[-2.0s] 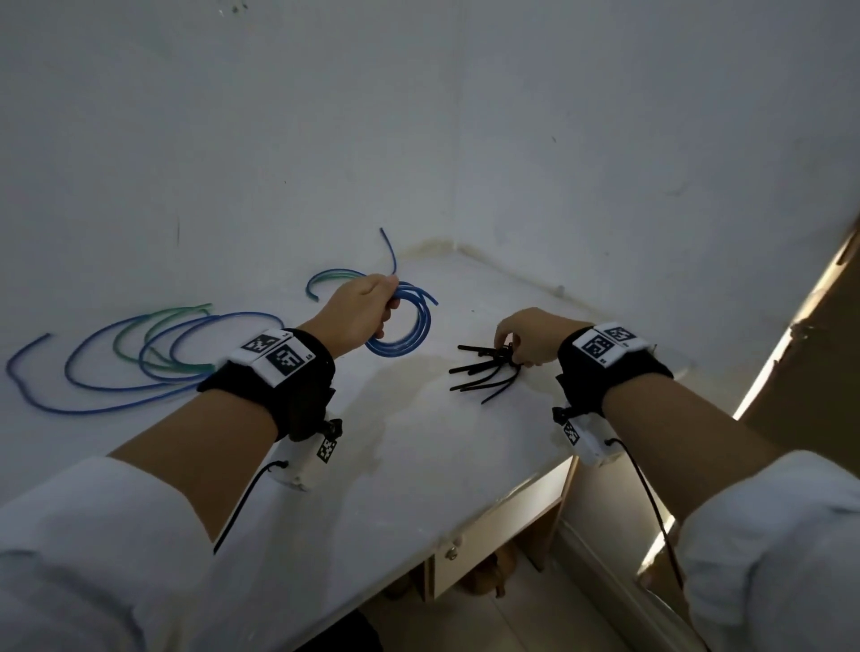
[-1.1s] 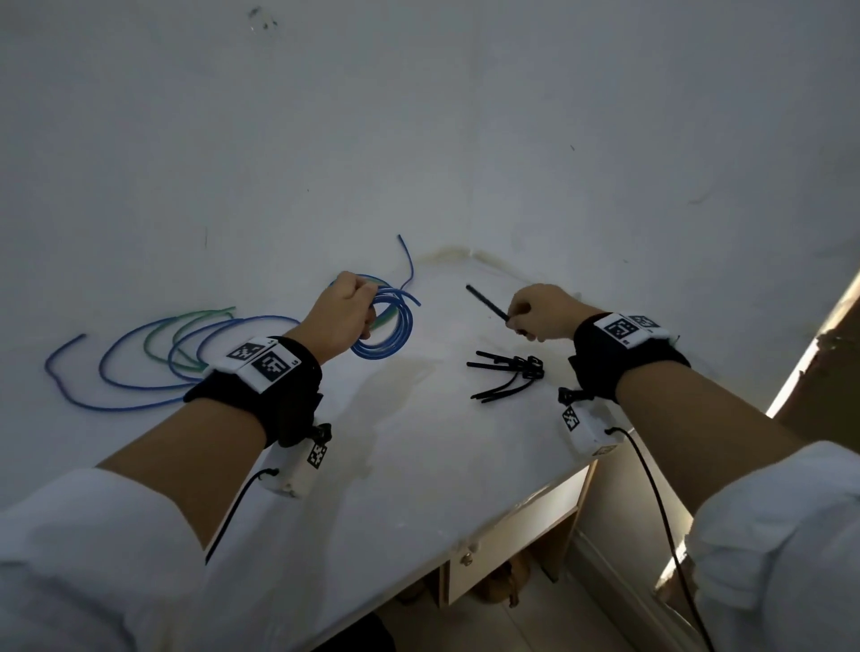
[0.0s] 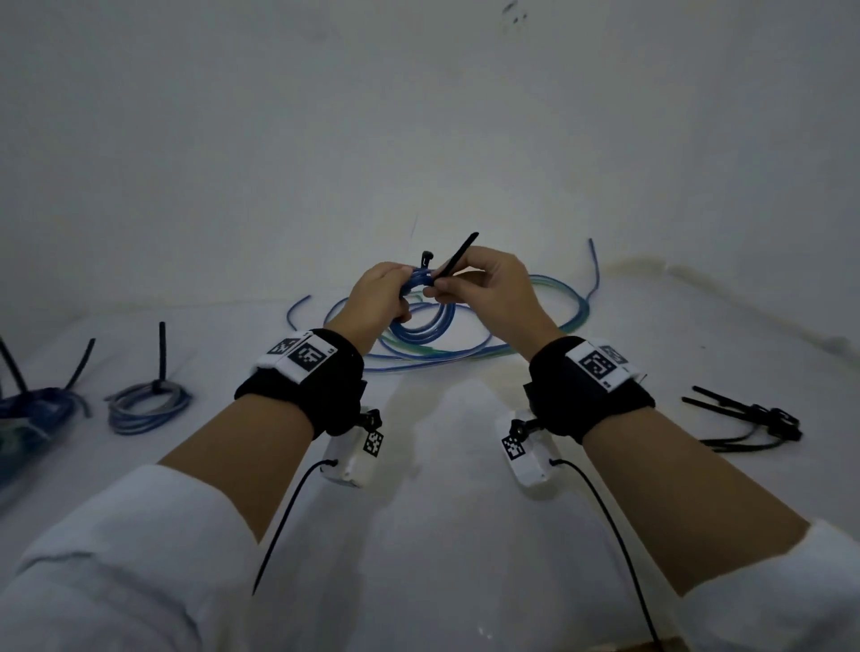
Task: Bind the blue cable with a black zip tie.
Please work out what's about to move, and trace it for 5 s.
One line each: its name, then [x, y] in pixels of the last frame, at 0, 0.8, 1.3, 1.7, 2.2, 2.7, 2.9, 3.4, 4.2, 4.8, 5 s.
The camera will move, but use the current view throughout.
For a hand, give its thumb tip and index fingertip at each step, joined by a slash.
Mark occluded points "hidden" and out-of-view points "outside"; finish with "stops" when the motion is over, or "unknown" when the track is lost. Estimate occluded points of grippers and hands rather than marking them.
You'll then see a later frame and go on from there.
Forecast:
blue cable: [423, 309] [390, 299] [373, 305] [374, 308] [385, 309] [386, 319] [391, 329] [399, 335] [203, 342] [113, 412] [120, 417]
black zip tie: [447, 263] [420, 266] [411, 292] [405, 298] [408, 299] [405, 295] [411, 294] [415, 298] [193, 275] [125, 350] [137, 358]
left hand: [405, 270]/[417, 275] [385, 266]/[391, 270] [370, 269]/[378, 272] [375, 276]/[382, 277] [385, 284]/[390, 285] [388, 292]/[400, 288] [395, 292]/[402, 296] [400, 298]/[405, 304] [196, 300]/[222, 308] [123, 382]/[135, 368] [101, 387]/[110, 384]
right hand: [440, 284]/[437, 276] [421, 249]/[414, 265] [403, 272]/[407, 285] [400, 280]/[402, 293] [402, 277]/[398, 279] [411, 270]/[413, 269] [415, 271]/[417, 268] [417, 275]/[416, 271] [215, 303]/[223, 323] [152, 389]/[149, 384] [154, 394]/[160, 397]

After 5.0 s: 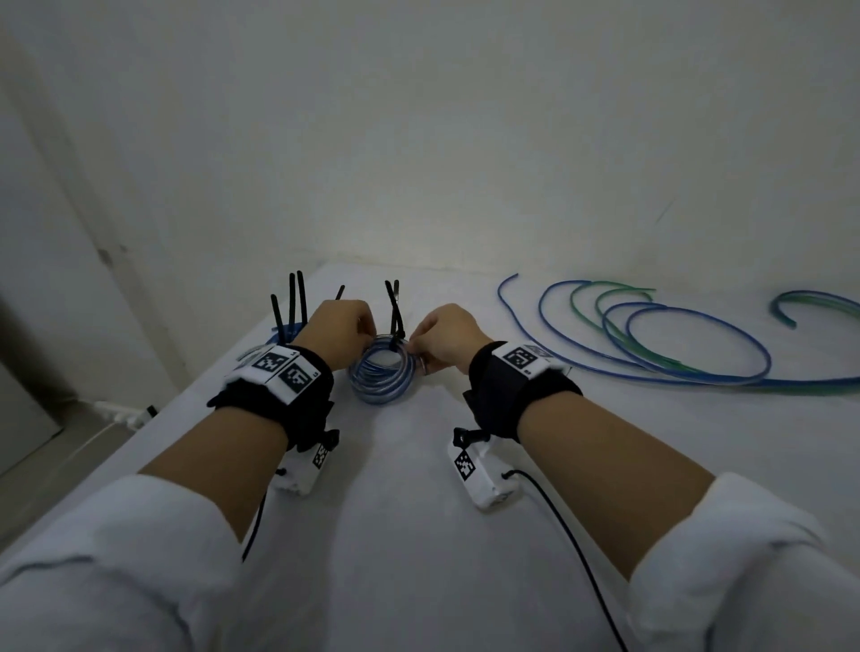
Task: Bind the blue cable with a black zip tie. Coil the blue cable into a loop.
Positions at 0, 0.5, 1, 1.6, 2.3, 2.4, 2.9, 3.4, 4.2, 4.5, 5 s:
pale blue cable: [652, 343] [652, 343] [652, 343] [678, 323] [711, 267] [714, 267] [714, 255] [709, 249] [683, 309] [688, 317] [690, 298]
left hand: [365, 334]/[369, 332] [385, 280]/[386, 272] [598, 321]/[599, 313] [597, 372]/[584, 336] [588, 313]/[587, 318] [585, 311]/[588, 320] [634, 277]/[635, 293] [627, 268]/[651, 263] [664, 306]/[663, 333] [678, 297]/[689, 334] [668, 267]/[686, 296]
right hand: [405, 350]/[408, 355] [465, 336]/[454, 340] [695, 373]/[679, 365] [721, 346]/[714, 344] [825, 272]/[807, 274] [837, 266]/[812, 267] [786, 266]/[770, 239] [778, 300]/[754, 288] [681, 323]/[684, 321] [696, 307]/[697, 308] [718, 316]/[717, 312]

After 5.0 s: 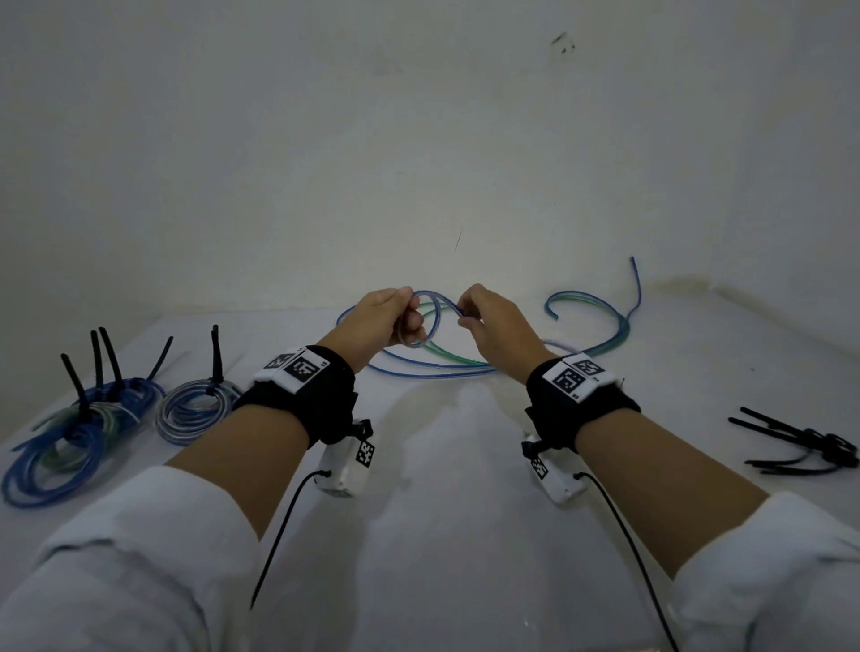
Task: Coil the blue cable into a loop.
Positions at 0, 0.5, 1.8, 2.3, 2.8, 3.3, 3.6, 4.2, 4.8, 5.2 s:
pale blue cable: [430, 307] [422, 290] [430, 321] [440, 326] [441, 327] [430, 293] [420, 282] [421, 311] stops
left hand: [408, 286]/[417, 306] [395, 263]/[414, 281] [427, 319]/[432, 335] [431, 313]/[438, 334] [434, 317]/[439, 340] [410, 275]/[427, 291] [406, 260]/[427, 260] [417, 296]/[414, 312] [414, 297]/[418, 331] [415, 291]/[419, 316]
right hand: [463, 318]/[462, 315] [459, 326]/[453, 331] [443, 332]/[442, 328] [449, 323]/[450, 314] [451, 326]/[445, 316] [488, 324]/[478, 318] [478, 335]/[466, 328] [462, 324]/[449, 317] [437, 309]/[433, 309] [437, 305]/[443, 296]

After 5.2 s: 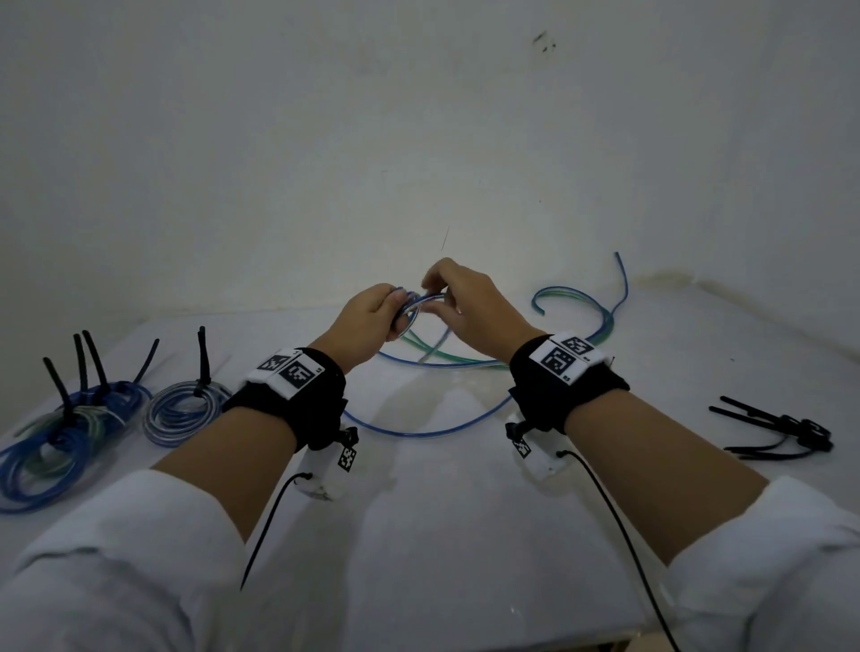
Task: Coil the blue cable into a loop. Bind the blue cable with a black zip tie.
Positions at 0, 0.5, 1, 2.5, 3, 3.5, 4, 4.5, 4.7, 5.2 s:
pale blue cable: [413, 309] [410, 313] [394, 284] [497, 333] [631, 354] [695, 362] [691, 366] [642, 335] [577, 316] [445, 299]
black zip tie: hidden hidden hidden hidden hidden [773, 414] [766, 414] [714, 338] [640, 293] [475, 261]
left hand: [401, 289]/[405, 313] [407, 291]/[415, 311] [373, 264]/[390, 272] [490, 293]/[492, 305] [622, 316]/[634, 339] [677, 326]/[690, 349] [675, 330]/[686, 353] [623, 303]/[639, 325] [560, 289]/[573, 311] [429, 274]/[439, 293]
right hand: [423, 302]/[429, 293] [443, 298]/[440, 294] [458, 320]/[434, 317] [506, 311]/[504, 303] [642, 327]/[644, 320] [803, 411]/[794, 407] [788, 421]/[796, 423] [743, 344]/[739, 361] [658, 302]/[645, 305] [476, 276]/[474, 285]

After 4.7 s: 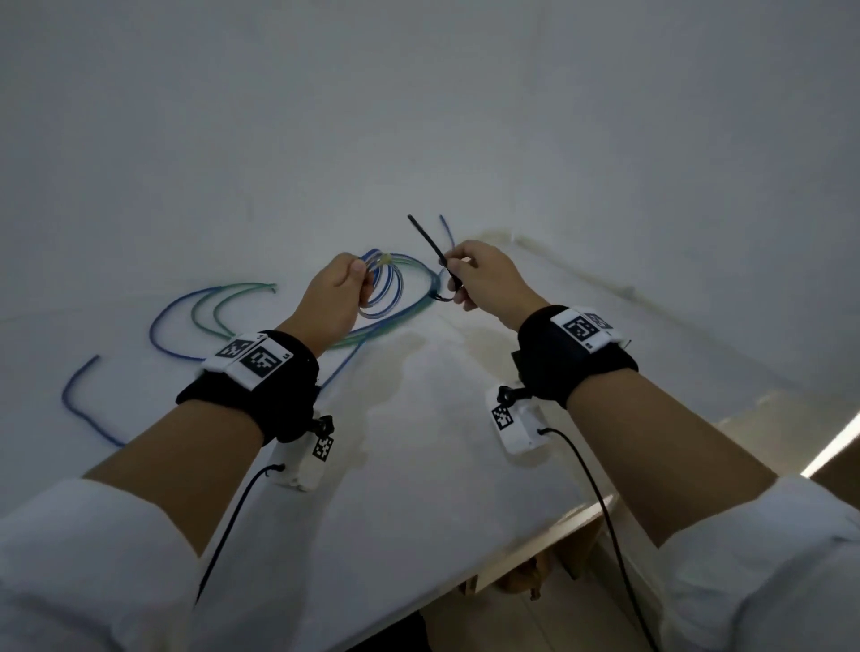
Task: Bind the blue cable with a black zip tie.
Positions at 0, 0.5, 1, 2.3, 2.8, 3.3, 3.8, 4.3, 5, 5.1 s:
pale blue cable: [378, 284] [224, 279] [231, 293] [233, 305] [229, 309] [232, 317] [240, 336] [255, 345] [230, 360] [193, 367]
black zip tie: [438, 254] [253, 232] [239, 247] [255, 262] [250, 289] [256, 290] [263, 297] [280, 298] [265, 307] [222, 305]
left hand: [356, 257]/[371, 279] [202, 252]/[218, 274] [214, 261]/[222, 283] [217, 265]/[215, 273] [218, 266]/[219, 272] [235, 279]/[236, 284] [244, 291]/[252, 296] [261, 300]/[273, 300] [243, 304]/[252, 310] [208, 307]/[218, 312]
right hand: [455, 261]/[444, 265] [257, 250]/[256, 261] [241, 272]/[237, 270] [247, 241]/[248, 262] [244, 276]/[244, 284] [249, 270]/[253, 270] [269, 273]/[269, 271] [299, 267]/[292, 271] [271, 273]/[272, 276] [237, 262]/[243, 269]

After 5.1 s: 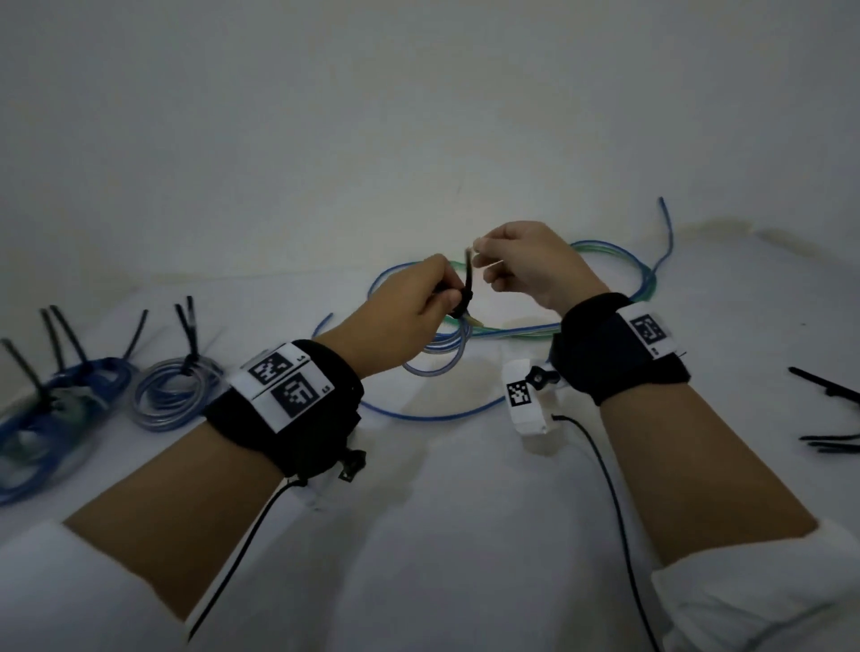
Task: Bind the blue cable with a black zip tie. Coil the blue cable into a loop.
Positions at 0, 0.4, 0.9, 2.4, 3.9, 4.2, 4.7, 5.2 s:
pale blue cable: [438, 343] [241, 348] [115, 387] [118, 430] stops
black zip tie: [466, 285] [203, 269] [101, 319] [129, 370] stops
blue cable: [443, 417] [443, 417] [443, 417] [410, 417] [427, 332] [395, 334] [415, 326] [428, 314]
left hand: [453, 286]/[459, 291] [242, 278]/[241, 286] [110, 354]/[135, 338] [363, 378]/[370, 353] [377, 255]/[397, 254] [387, 288]/[402, 295] [403, 304]/[409, 345] [401, 294]/[400, 332]
right hand: [472, 242]/[478, 249] [252, 285]/[257, 313] [134, 374]/[139, 381] [443, 417]/[439, 408] [452, 322]/[444, 325] [421, 330]/[405, 322] [434, 310]/[438, 311] [441, 318]/[454, 300]

